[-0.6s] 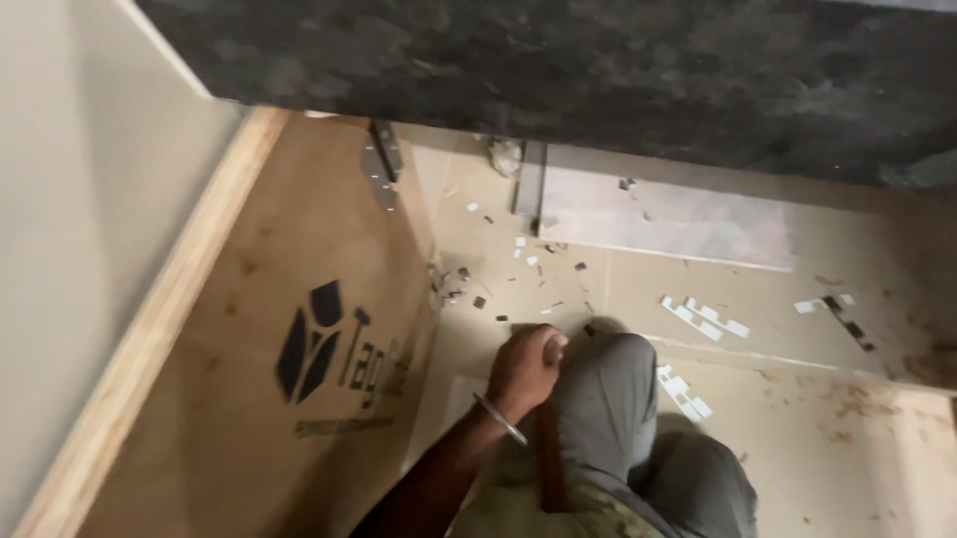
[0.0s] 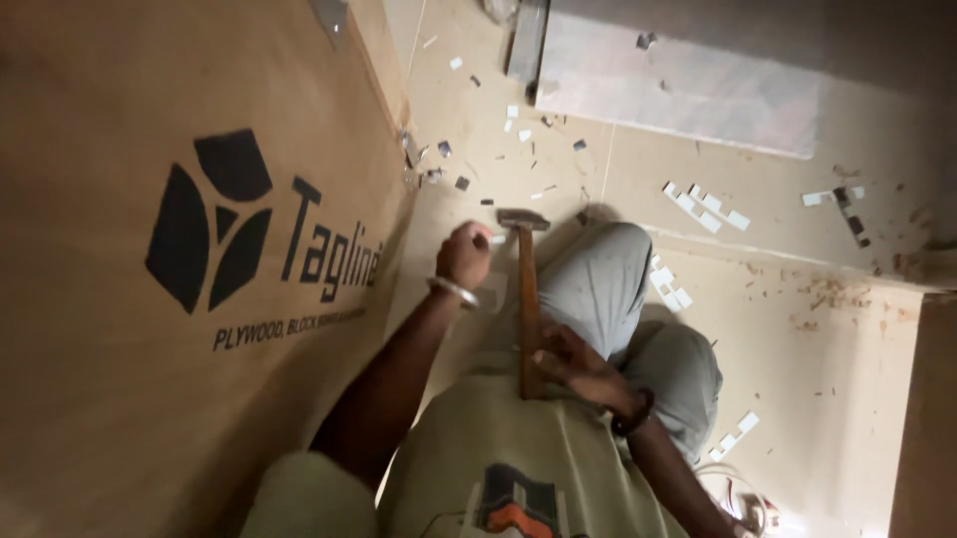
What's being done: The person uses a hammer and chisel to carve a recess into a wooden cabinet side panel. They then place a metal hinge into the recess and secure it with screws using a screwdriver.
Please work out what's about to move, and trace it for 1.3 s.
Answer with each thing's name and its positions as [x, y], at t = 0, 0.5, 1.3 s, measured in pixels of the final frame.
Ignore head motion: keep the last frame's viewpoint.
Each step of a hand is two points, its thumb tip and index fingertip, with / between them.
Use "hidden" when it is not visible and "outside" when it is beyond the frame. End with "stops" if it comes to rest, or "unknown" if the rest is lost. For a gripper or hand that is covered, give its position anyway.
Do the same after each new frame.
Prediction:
wooden-handled hammer: [528, 296] [528, 286] [525, 276]
left hand: [483, 238]/[486, 235] [450, 186]/[431, 164] [449, 193]/[441, 180]

